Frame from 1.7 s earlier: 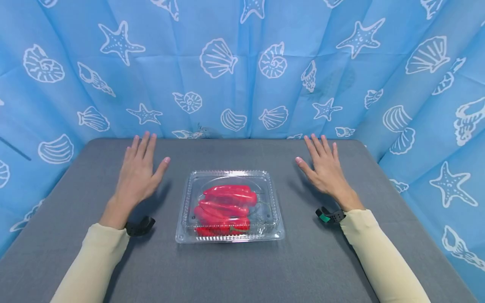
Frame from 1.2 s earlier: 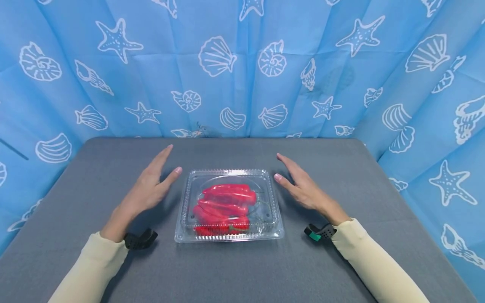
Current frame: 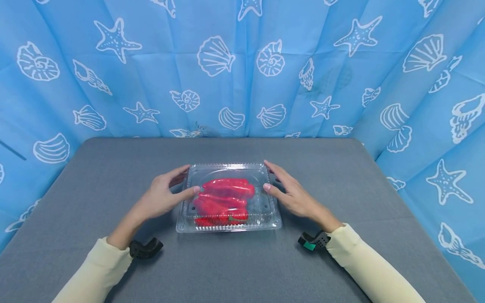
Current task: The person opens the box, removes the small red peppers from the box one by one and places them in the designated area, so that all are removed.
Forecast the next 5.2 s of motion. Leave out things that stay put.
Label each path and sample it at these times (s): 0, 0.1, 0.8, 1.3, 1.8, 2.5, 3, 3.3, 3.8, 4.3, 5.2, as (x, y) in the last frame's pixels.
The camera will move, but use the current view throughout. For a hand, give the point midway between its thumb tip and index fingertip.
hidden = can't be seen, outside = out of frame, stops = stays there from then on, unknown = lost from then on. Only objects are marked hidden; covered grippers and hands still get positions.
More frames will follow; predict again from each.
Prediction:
clear plastic clamshell box: (229, 198) (228, 196) (233, 191) (232, 190) (232, 189) (232, 186) (229, 188) (228, 189) (225, 197) (225, 191) (223, 192)
red pepper: (229, 189) (229, 187) (234, 182) (235, 181) (235, 180) (235, 178) (233, 181) (232, 181) (228, 186) (226, 182) (224, 181)
red pepper: (211, 208) (211, 205) (215, 199) (216, 198) (216, 197) (215, 193) (213, 196) (212, 198) (210, 208) (210, 204) (209, 203)
red pepper: (224, 221) (223, 218) (226, 210) (226, 209) (225, 208) (225, 205) (224, 208) (224, 209) (224, 217) (225, 211) (225, 210)
left hand: (198, 177) (198, 177) (206, 188) (209, 193) (208, 194) (208, 196) (205, 191) (205, 192) (206, 185) (202, 179) (201, 178)
right hand: (269, 174) (268, 175) (272, 172) (273, 171) (272, 171) (273, 172) (270, 173) (269, 174) (266, 175) (255, 197) (252, 197)

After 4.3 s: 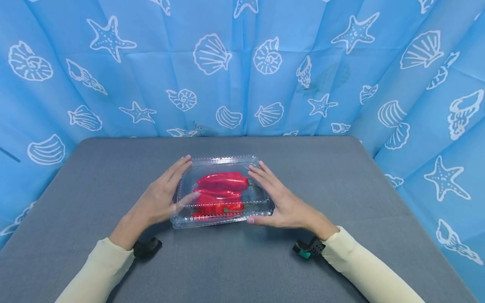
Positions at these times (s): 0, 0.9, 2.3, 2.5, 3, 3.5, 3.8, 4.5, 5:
clear plastic clamshell box: (223, 191) (221, 191) (218, 188) (220, 191) (225, 201) (226, 204) (226, 201) (225, 193) (224, 193)
red pepper: (224, 182) (222, 180) (219, 177) (220, 182) (226, 193) stops
red pepper: (208, 204) (207, 203) (205, 200) (205, 206) (209, 217) stops
red pepper: (223, 210) (223, 210) (221, 208) (221, 212) (225, 226) stops
left hand: (200, 179) (199, 178) (193, 171) (193, 170) (191, 166) (193, 166) (196, 173) (191, 171) (192, 172)
right hand: (253, 196) (250, 196) (263, 179) (265, 175) (272, 167) (273, 166) (270, 173) stops

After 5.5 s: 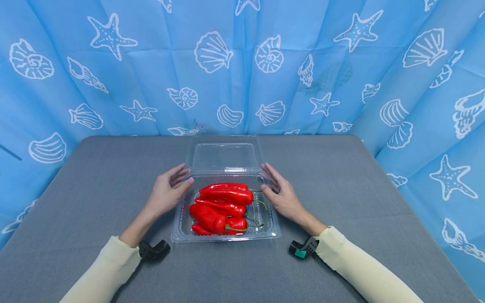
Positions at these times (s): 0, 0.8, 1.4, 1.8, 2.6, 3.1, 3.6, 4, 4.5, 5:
red pepper: (227, 194) (227, 194) (227, 194) (227, 193) (228, 190) (267, 143) (286, 150) (286, 153) (280, 156) (280, 154)
right hand: (268, 175) (269, 170) (246, 186) (239, 193) (240, 193) (276, 149) (294, 152) (293, 155) (288, 157) (286, 157)

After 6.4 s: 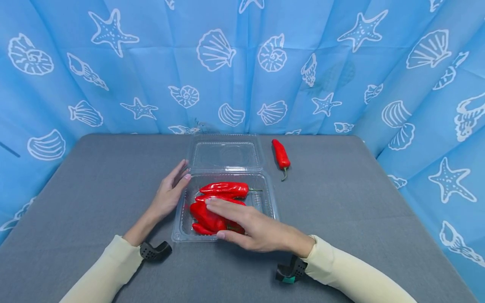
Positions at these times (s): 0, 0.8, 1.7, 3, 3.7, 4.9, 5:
red pepper: (208, 216) (213, 220) (243, 160) (299, 151) (297, 152) (293, 153) (292, 153)
right hand: (218, 222) (220, 223) (254, 166) (305, 151) (303, 153) stops

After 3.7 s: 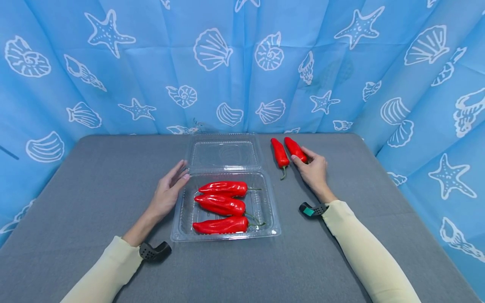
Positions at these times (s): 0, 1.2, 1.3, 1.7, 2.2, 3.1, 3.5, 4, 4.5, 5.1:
right hand: (302, 151) (299, 152) (299, 152) (298, 153) (296, 153) (295, 155) (296, 154) (296, 149) (263, 161) (226, 223)

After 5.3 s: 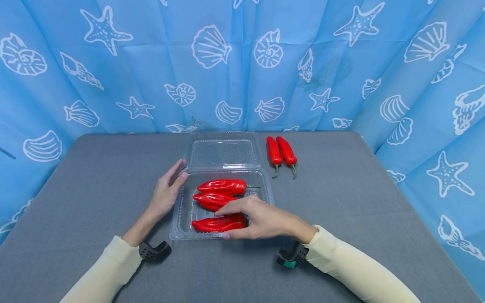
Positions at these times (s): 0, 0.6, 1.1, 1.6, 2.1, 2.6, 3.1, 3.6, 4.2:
red pepper: (221, 224) (222, 224) (221, 221) (220, 218) (243, 170) (291, 139) (302, 148) (298, 149) (296, 149)
right hand: (225, 225) (226, 228) (228, 226) (230, 218) (250, 174) (296, 140) (308, 149) stops

